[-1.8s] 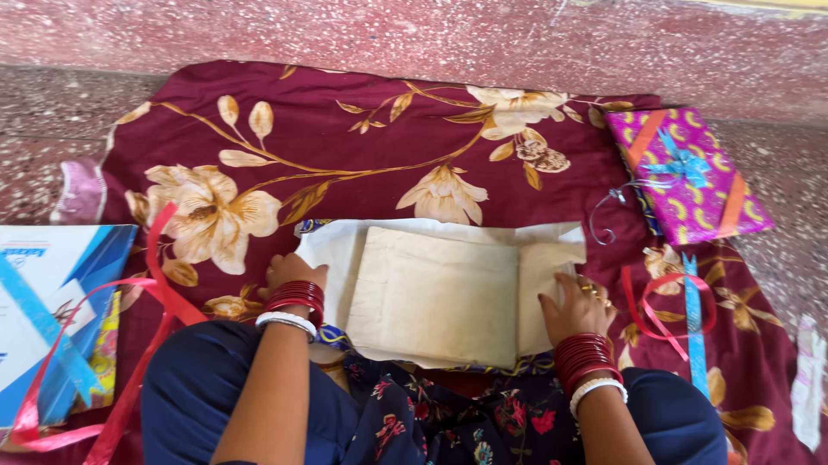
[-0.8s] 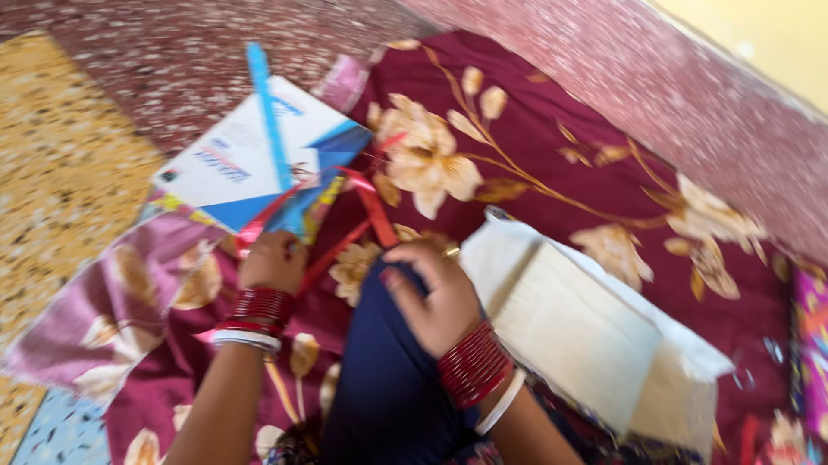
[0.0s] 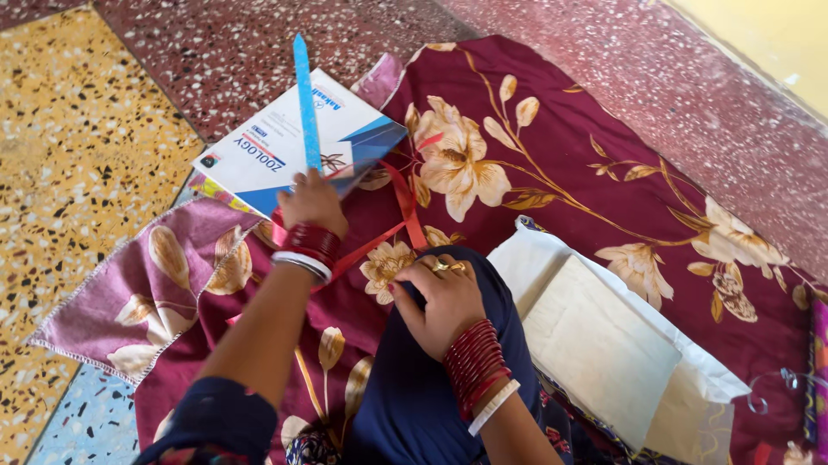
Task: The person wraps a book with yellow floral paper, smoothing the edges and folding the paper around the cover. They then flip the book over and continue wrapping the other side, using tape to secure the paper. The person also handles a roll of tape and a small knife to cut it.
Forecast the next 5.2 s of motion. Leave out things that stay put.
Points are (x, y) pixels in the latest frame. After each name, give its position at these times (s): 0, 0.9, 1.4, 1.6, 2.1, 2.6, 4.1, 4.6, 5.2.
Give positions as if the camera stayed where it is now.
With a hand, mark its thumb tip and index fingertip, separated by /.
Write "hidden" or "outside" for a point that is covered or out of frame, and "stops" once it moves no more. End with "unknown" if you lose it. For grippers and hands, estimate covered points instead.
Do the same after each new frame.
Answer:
yellow floral wrapping paper: (230, 198) (557, 206) (604, 347) (595, 338) (593, 331) (586, 331) (599, 322) stops
long red ribbon: (281, 227) (271, 176) stops
left hand: (331, 211)/(323, 192) (609, 294)/(611, 284) (585, 351)/(584, 327) (534, 310)/(532, 286) (530, 308)/(534, 285) (527, 302)/(525, 297) (582, 401)/(572, 394) (544, 347)/(547, 332) (543, 341)/(552, 330)
right hand: (396, 287)/(401, 281) (640, 329)/(620, 314) (632, 385)/(642, 379) (626, 373)/(641, 367) (635, 369)/(669, 347) (628, 373)/(647, 358) (608, 374)/(613, 349) (606, 374)/(609, 352) (592, 373)/(607, 354)

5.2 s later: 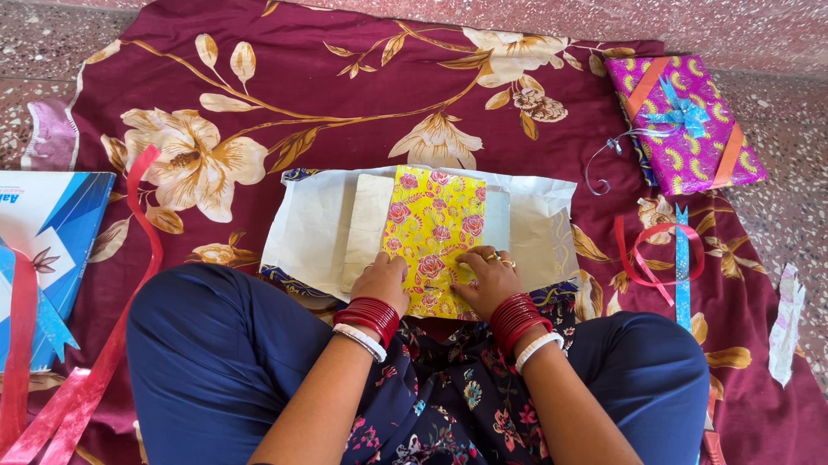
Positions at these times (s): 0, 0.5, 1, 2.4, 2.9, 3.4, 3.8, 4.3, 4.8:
yellow floral wrapping paper: (433, 239) (435, 235) (433, 238) (432, 245) (426, 246) (439, 245) (441, 250) (435, 270) (436, 276)
left hand: (402, 291)/(402, 276) (429, 296)/(427, 279) (427, 294)/(423, 285) (406, 268)/(406, 262) (352, 260)/(350, 251) (104, 446)/(99, 434) (108, 380)/(94, 372) (241, 226)/(218, 220) (411, 210)/(405, 189)
right hand: (458, 287)/(461, 261) (443, 295)/(443, 276) (441, 298)/(440, 279) (440, 300)/(440, 281) (437, 299)/(438, 282) (452, 298)/(454, 282) (500, 253)/(508, 240) (487, 238)/(499, 217) (489, 231)/(482, 222)

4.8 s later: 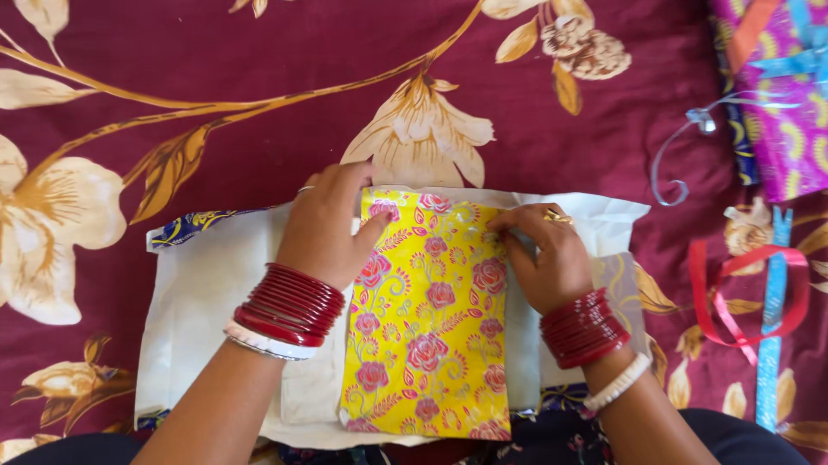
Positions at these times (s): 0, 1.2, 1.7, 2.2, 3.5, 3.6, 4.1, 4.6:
yellow floral wrapping paper: (428, 314) (429, 311) (427, 316) (425, 316) (420, 326) stops
left hand: (383, 218)/(369, 180) (370, 227)/(364, 199) (374, 230)/(356, 221) (366, 232)/(346, 216) (358, 253)/(353, 243) (355, 256)/(351, 246) (360, 249)/(348, 245) (357, 249)/(342, 239)
right hand: (510, 238)/(499, 225) (500, 244)/(494, 222) (488, 255)/(489, 220) (492, 238)/(490, 221) (488, 248)/(483, 231) (490, 255)/(484, 240) (485, 241)/(483, 231) (481, 240)/(484, 212)

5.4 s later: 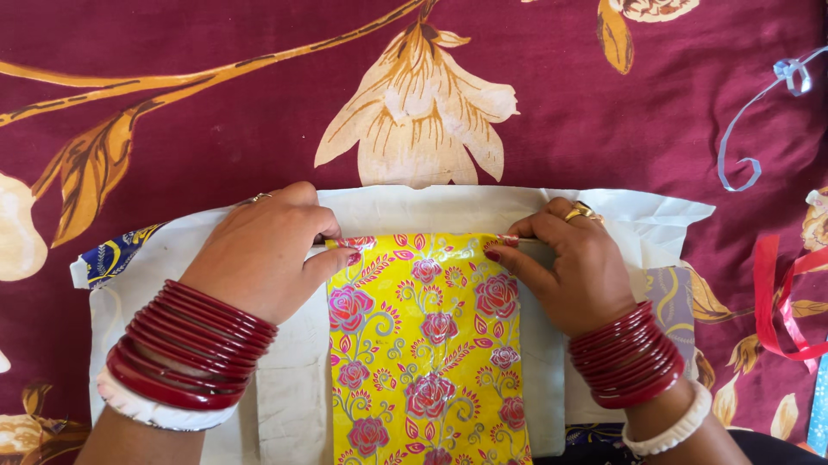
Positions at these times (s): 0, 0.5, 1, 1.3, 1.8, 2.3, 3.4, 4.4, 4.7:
yellow floral wrapping paper: (427, 351) (425, 347) (426, 348) (430, 387) (419, 413) (419, 413) (414, 360) stops
left hand: (346, 256)/(331, 243) (344, 245)/(321, 236) (340, 239)/(305, 202) (380, 396)/(349, 366) outside/(345, 455) outside/(396, 440) (385, 459)/(392, 429) (370, 418)/(369, 404) (378, 427)/(384, 400)
right hand: (493, 252)/(517, 239) (498, 240)/(525, 231) (499, 236)/(530, 218) (555, 241)/(593, 208) (544, 439)/(551, 398) (522, 433)/(531, 409) (430, 404)/(429, 395) (414, 440)/(414, 404) (427, 420)/(412, 394)

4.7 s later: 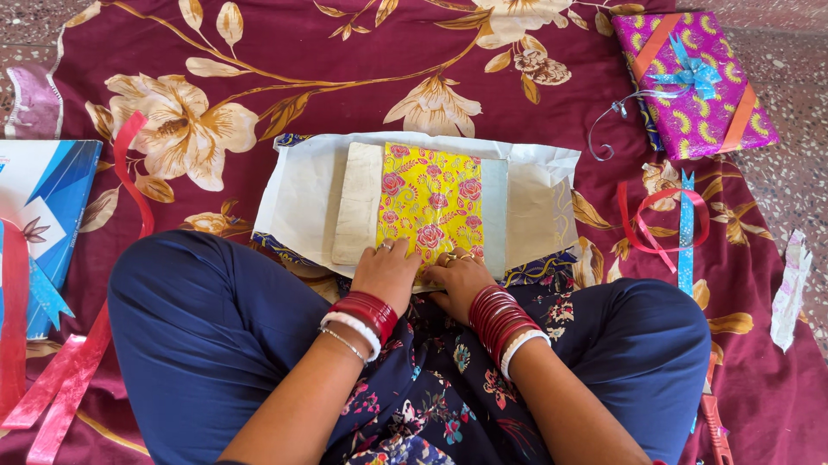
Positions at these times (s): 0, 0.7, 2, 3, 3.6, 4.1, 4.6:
left hand: (409, 271)/(413, 264) (411, 264)/(421, 247) (408, 272)/(418, 251) (396, 180)/(395, 162) (401, 187)/(405, 174) (397, 199)/(394, 176) (397, 206)/(393, 188)
right hand: (435, 297)/(427, 279) (439, 287)/(435, 279) (467, 285)/(475, 259) (481, 192)/(492, 172) (468, 196)/(477, 177) (469, 204)/(471, 183) (469, 206)/(467, 191)

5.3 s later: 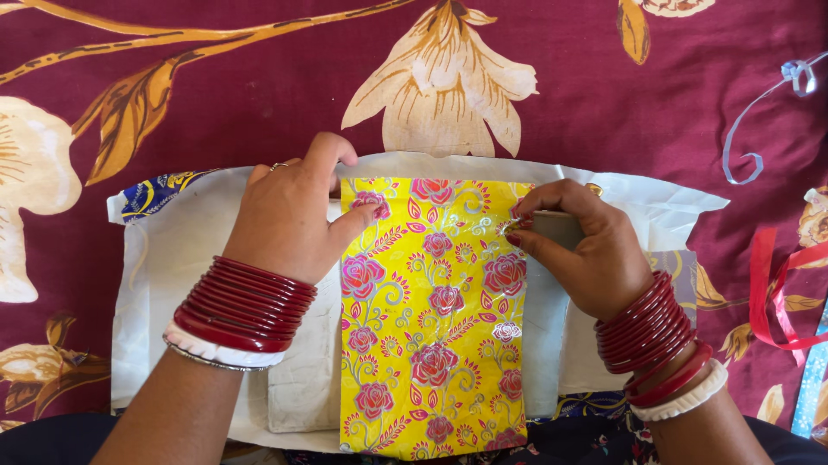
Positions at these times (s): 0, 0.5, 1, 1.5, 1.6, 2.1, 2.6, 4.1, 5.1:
yellow floral wrapping paper: (433, 318) (434, 318) (431, 325) (429, 331) (431, 331) (432, 327) (442, 319) (453, 288) (459, 276)
left hand: (373, 209)/(344, 165) (376, 212)/(366, 202) (372, 217)/(366, 200) (361, 231)/(348, 215) (364, 231)/(345, 215) (361, 225)/(324, 203) (413, 229)/(416, 222) (450, 355)/(458, 212) (455, 358)/(460, 211)
right hand: (516, 239)/(522, 212) (516, 242)/(512, 215) (516, 242)/(509, 207) (513, 240)/(513, 217) (514, 238)/(515, 216) (516, 232)/(530, 210) (523, 223)/(543, 207) (482, 439)/(481, 424) (493, 406)/(491, 400)

